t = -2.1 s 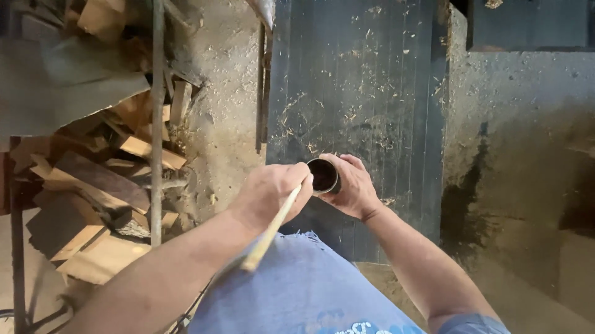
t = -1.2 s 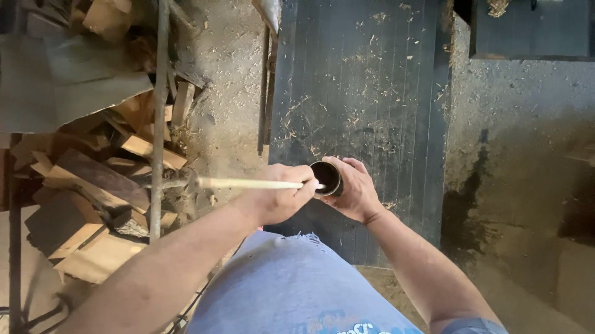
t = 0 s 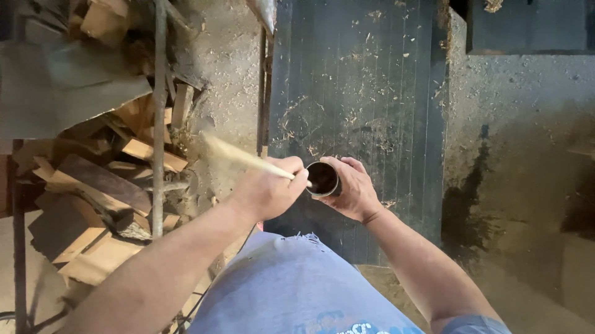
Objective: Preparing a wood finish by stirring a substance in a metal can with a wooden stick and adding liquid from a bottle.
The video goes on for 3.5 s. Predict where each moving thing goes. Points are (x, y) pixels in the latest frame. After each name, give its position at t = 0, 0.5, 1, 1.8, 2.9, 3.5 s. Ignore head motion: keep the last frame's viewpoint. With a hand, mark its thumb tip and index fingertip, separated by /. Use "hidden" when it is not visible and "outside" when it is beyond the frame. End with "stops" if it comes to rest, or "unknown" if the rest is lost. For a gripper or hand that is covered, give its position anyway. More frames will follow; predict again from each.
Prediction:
long thin wooden stick: (258, 162) (296, 141) (219, 160) (231, 229) (180, 228) (190, 257)
left hand: (301, 172)/(290, 187) (311, 168)/(300, 176) (294, 164)/(294, 183) (295, 193)/(293, 205) (257, 193)/(264, 208) (259, 214)/(267, 214)

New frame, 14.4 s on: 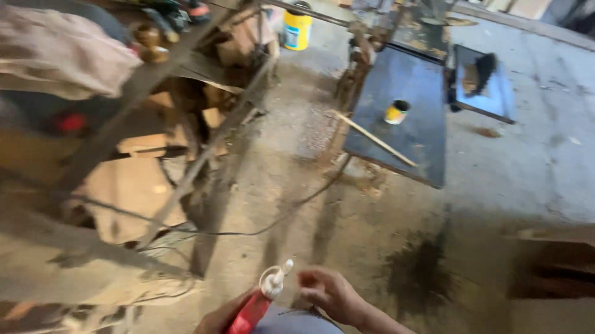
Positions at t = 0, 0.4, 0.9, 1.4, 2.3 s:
red bottle with white nozzle: (255, 306) (352, 233) (346, 137) (386, 97) (409, 104)
left hand: (257, 322)/(259, 291) (351, 256)/(359, 236) (340, 153)/(344, 150) (381, 108)/(380, 109) (403, 102)/(406, 99)
right hand: (301, 298)/(300, 291) (361, 220)/(350, 211) (352, 120)/(348, 127) (393, 83)/(389, 89) (421, 104)/(423, 105)

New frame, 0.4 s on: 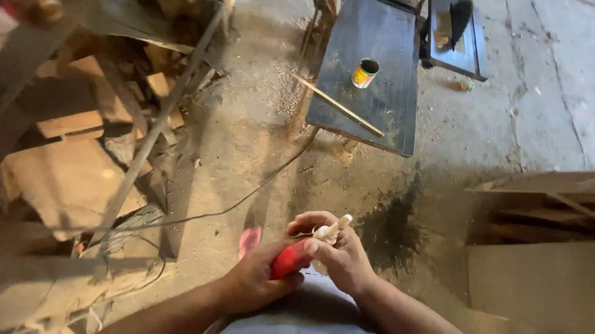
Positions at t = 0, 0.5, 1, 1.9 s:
red bottle with white nozzle: (299, 253) (295, 126) (346, 68) (377, 69)
left hand: (299, 278)/(310, 250) (289, 145)/(294, 140) (340, 82)/(339, 83) (369, 68)/(374, 63)
right hand: (307, 244)/(297, 226) (299, 105)/(296, 113) (353, 49)/(349, 58) (390, 69)/(392, 70)

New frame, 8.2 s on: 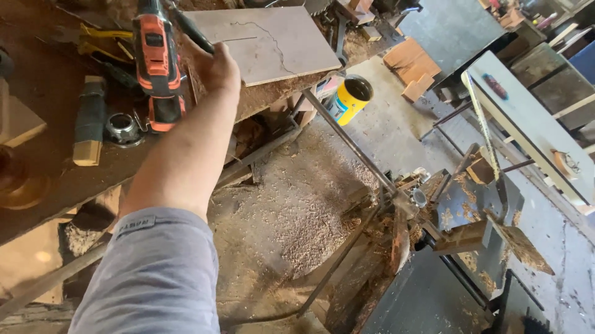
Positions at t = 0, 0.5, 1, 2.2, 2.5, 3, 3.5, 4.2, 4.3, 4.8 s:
claw hammer with black handle: (191, 30) (226, 16) (293, 196) outside outside outside outside outside outside outside
left hand: (215, 48)/(177, 35) (255, 59)/(218, 25) (302, 236)/(297, 232) outside outside outside outside outside outside outside

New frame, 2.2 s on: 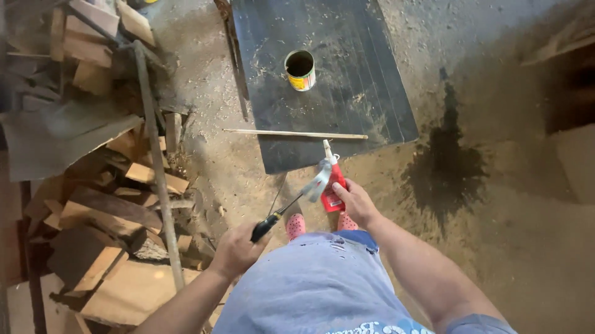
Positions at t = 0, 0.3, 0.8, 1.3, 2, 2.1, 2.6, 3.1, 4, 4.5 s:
claw hammer with black handle: (286, 207) (294, 193) (290, 189) (288, 193) (284, 190) (283, 187) (279, 192) (280, 197) (277, 192) (283, 196)
left hand: (269, 235)/(261, 234) (275, 218)/(264, 217) (268, 211)/(261, 209) (269, 213)/(261, 210) (264, 209)/(260, 207) (265, 208)/(260, 206) (262, 212)/(260, 207) (260, 217)/(254, 215) (259, 217)/(250, 216) (267, 217)/(259, 217)
right hand: (334, 184)/(330, 188) (326, 184)/(326, 190) (326, 184)/(327, 189) (340, 182)/(334, 186) (338, 178)/(329, 190) (338, 179)/(329, 188) (321, 192)/(325, 186) (325, 191)/(329, 181) (307, 193)/(335, 178) (303, 191)/(334, 178)

